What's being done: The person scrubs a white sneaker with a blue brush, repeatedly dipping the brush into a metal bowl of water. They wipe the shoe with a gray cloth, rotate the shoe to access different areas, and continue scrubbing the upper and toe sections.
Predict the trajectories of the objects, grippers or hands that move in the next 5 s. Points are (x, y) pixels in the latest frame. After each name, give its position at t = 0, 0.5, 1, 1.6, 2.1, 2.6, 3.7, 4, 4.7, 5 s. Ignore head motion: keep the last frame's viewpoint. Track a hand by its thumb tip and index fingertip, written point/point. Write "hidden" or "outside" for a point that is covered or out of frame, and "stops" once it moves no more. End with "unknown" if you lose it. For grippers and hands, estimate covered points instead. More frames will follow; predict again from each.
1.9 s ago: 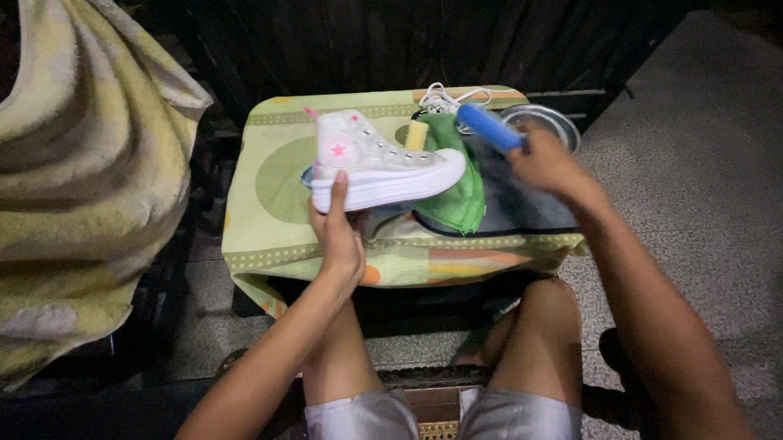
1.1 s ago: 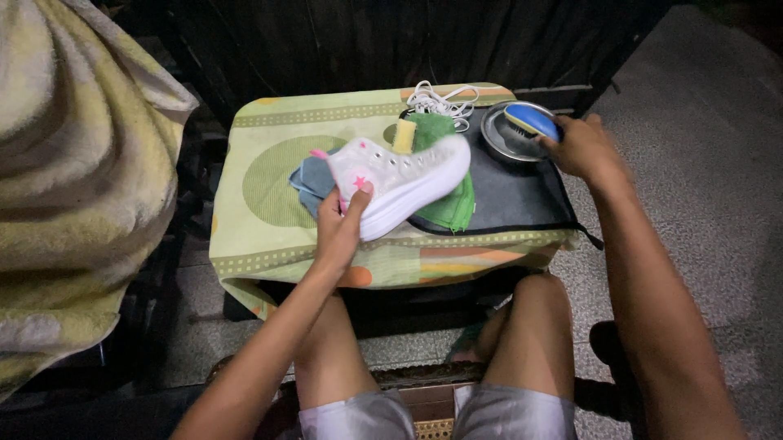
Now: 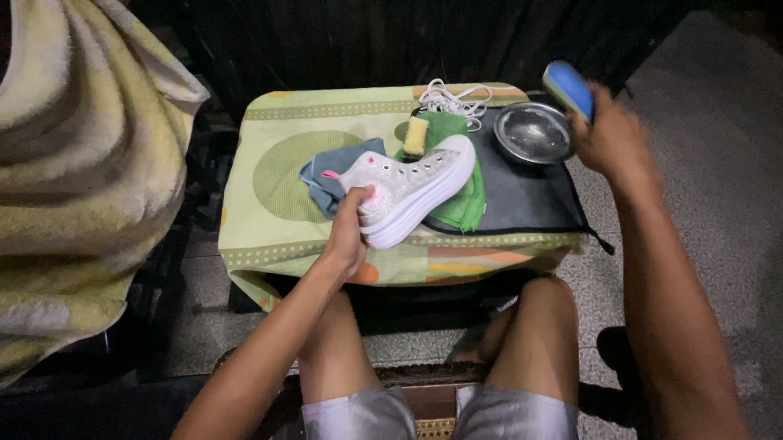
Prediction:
blue scrub brush: (570, 93) (438, 154) (427, 179) (438, 188) (439, 182) (454, 166) (464, 163) (460, 161) (447, 195) (436, 197)
left hand: (371, 189)/(377, 183) (382, 203)/(386, 204) (372, 175)/(381, 182) (381, 196)/(378, 173) (386, 202)/(391, 179) (381, 203)/(388, 180) (381, 197)/(388, 174) (384, 198)/(393, 173) stops
right hand: (572, 115)/(588, 87) (436, 167)/(440, 138) (416, 193)/(413, 158) (438, 208)/(420, 170) (432, 195)/(429, 163) (452, 186)/(447, 147) (455, 180)/(459, 135) (451, 179)/(449, 134) (441, 206)/(429, 168) (438, 208)/(430, 169)

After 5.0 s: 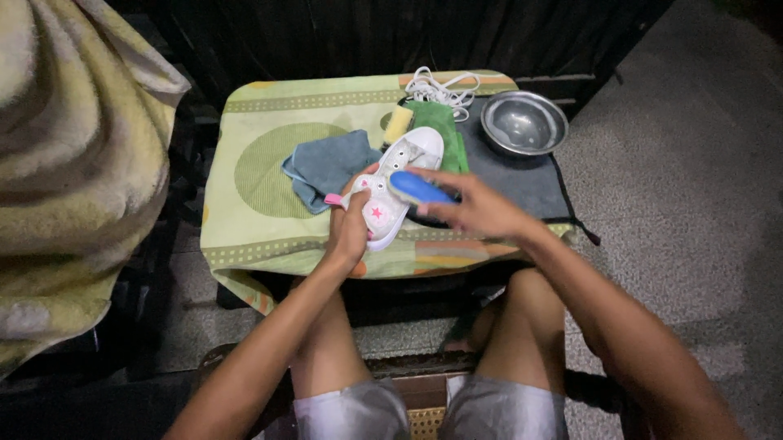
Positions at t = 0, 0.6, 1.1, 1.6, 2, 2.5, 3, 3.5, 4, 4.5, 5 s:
blue scrub brush: (423, 191) (426, 181) (423, 189) (428, 178) (410, 196) (407, 200) (446, 158) (541, 117) (556, 96) (500, 121) (418, 184)
left hand: (375, 191)/(384, 163) (368, 194)/(376, 164) (359, 188)/(371, 163) (360, 187)/(372, 163) (357, 184)/(368, 163) (356, 183)/(366, 162) (358, 186)/(369, 163) (376, 186)/(381, 151) (368, 184)/(375, 156) (375, 179)/(381, 149) (368, 173)/(379, 149)
right hand: (425, 201)/(417, 161) (423, 196)/(407, 160) (419, 214)/(411, 163) (419, 196)/(418, 157) (411, 213)/(399, 170) (403, 219)/(393, 172) (441, 179)/(442, 141) (544, 130)/(555, 112) (553, 110)/(568, 88) (499, 132)/(506, 100) (416, 198)/(406, 165)

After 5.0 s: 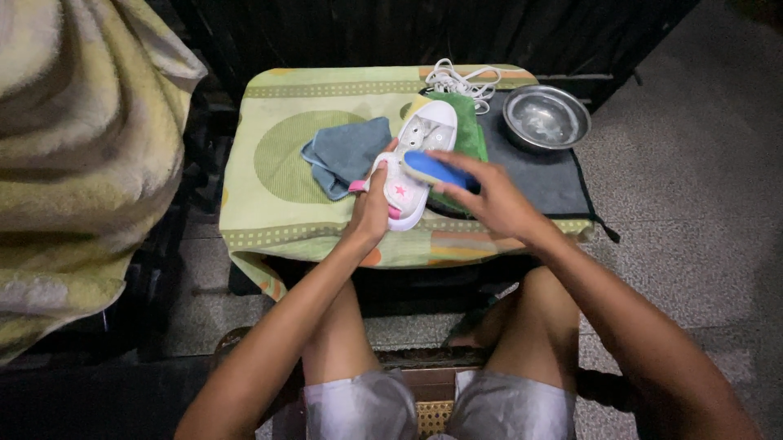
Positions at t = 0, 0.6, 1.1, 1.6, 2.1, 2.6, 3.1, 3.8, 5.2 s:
blue scrub brush: (440, 172) (422, 204) (433, 179) (425, 187) (409, 214) (434, 184) (442, 165) (435, 169) (428, 184)
left hand: (389, 160)/(400, 137) (384, 157)/(396, 137) (385, 155)/(396, 137) (386, 142)/(399, 159) (394, 137)/(403, 164) (391, 136)/(411, 147) (392, 148)/(426, 188) (411, 182)/(415, 191) (416, 198)/(415, 217)
right hand: (439, 187)/(429, 152) (427, 217)/(414, 182) (432, 209)/(421, 173) (431, 208)/(411, 174) (423, 228)/(398, 205) (432, 205)/(421, 169) (438, 186)/(431, 143) (432, 186)/(422, 140) (429, 198)/(413, 159)

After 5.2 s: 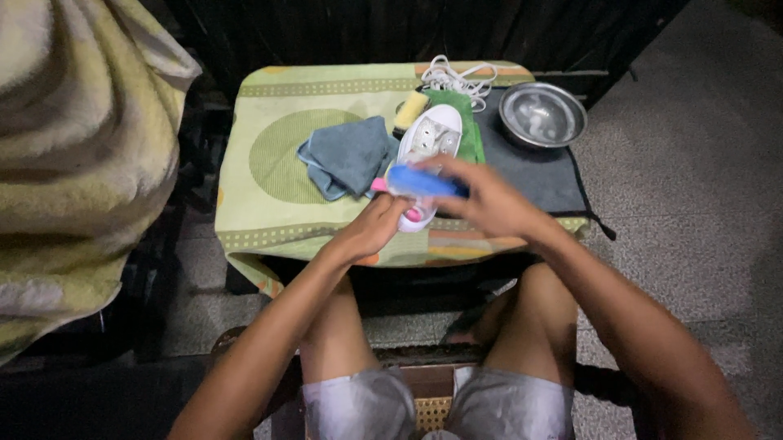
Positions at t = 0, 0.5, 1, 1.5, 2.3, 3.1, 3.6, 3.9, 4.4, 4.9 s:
blue scrub brush: (425, 183) (432, 184) (423, 190) (434, 172) (430, 195) (453, 172) (440, 167) (433, 175) (435, 192) (438, 185)
left hand: (413, 198)/(412, 216) (413, 198)/(416, 211) (408, 214)/(416, 194) (417, 199)/(415, 191) (401, 170)/(421, 171) (381, 174)/(404, 198) stops
right hand: (426, 198)/(410, 158) (425, 200)/(412, 159) (426, 206)/(409, 167) (434, 192)/(419, 149) (426, 208)/(410, 174) (450, 192)/(436, 152) (435, 186)/(424, 142) (427, 194)/(412, 150) (433, 212)/(422, 175) (433, 207)/(417, 168)

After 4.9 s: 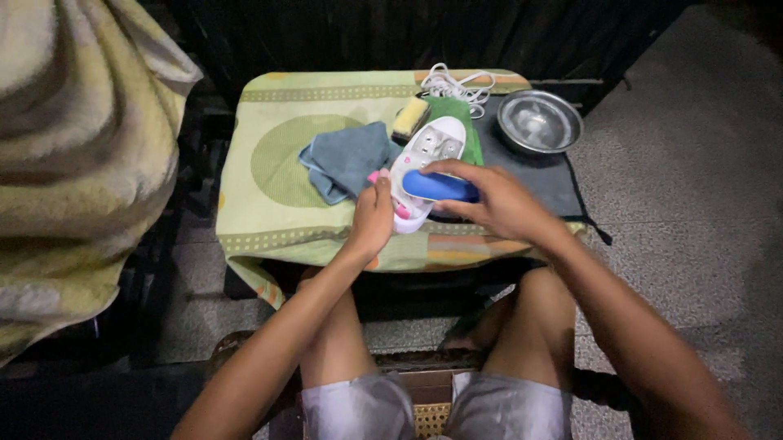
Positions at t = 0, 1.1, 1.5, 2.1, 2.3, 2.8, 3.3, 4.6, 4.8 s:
blue scrub brush: (440, 187) (558, 123) (584, 90) (477, 143) (451, 170) (457, 172) (445, 195) (455, 176) (481, 154)
left hand: (383, 178)/(404, 200) (383, 170)/(394, 167) (384, 176)/(398, 174) (387, 172)/(402, 173) (402, 179)/(404, 204) (388, 174)/(398, 206) (380, 170)/(387, 193) (388, 177)/(394, 203) (387, 175)/(394, 203)
right hand: (435, 209)/(420, 170) (559, 137)/(568, 116) (583, 107)/(597, 85) (472, 159)/(484, 120) (444, 180)/(451, 139) (442, 181)/(452, 152) (431, 207)/(441, 179) (446, 192)/(446, 156) (468, 164)/(477, 133)

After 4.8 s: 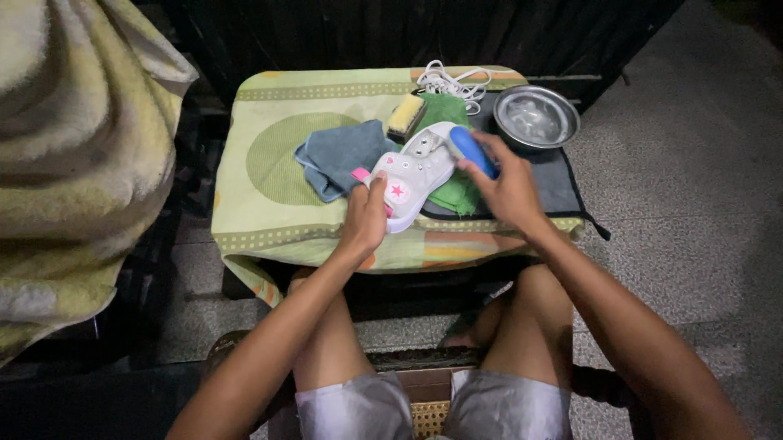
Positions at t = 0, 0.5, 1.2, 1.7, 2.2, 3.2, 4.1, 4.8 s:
blue scrub brush: (472, 153) (468, 149) (447, 186) (466, 160) (450, 171) (418, 181) (455, 172) (469, 148)
left hand: (378, 175)/(386, 202) (383, 178)/(392, 208) (378, 172)/(380, 199) (385, 179)/(391, 209) (409, 191)/(399, 173) (405, 198)/(400, 182) (400, 187)/(399, 203) (381, 175)/(375, 185)
right hand: (459, 163)/(468, 131) (462, 162)/(463, 127) (441, 201)/(435, 162) (455, 168)/(463, 139) (446, 177)/(438, 146) (417, 192)/(410, 150) (447, 184)/(438, 145) (461, 162)/(465, 123)

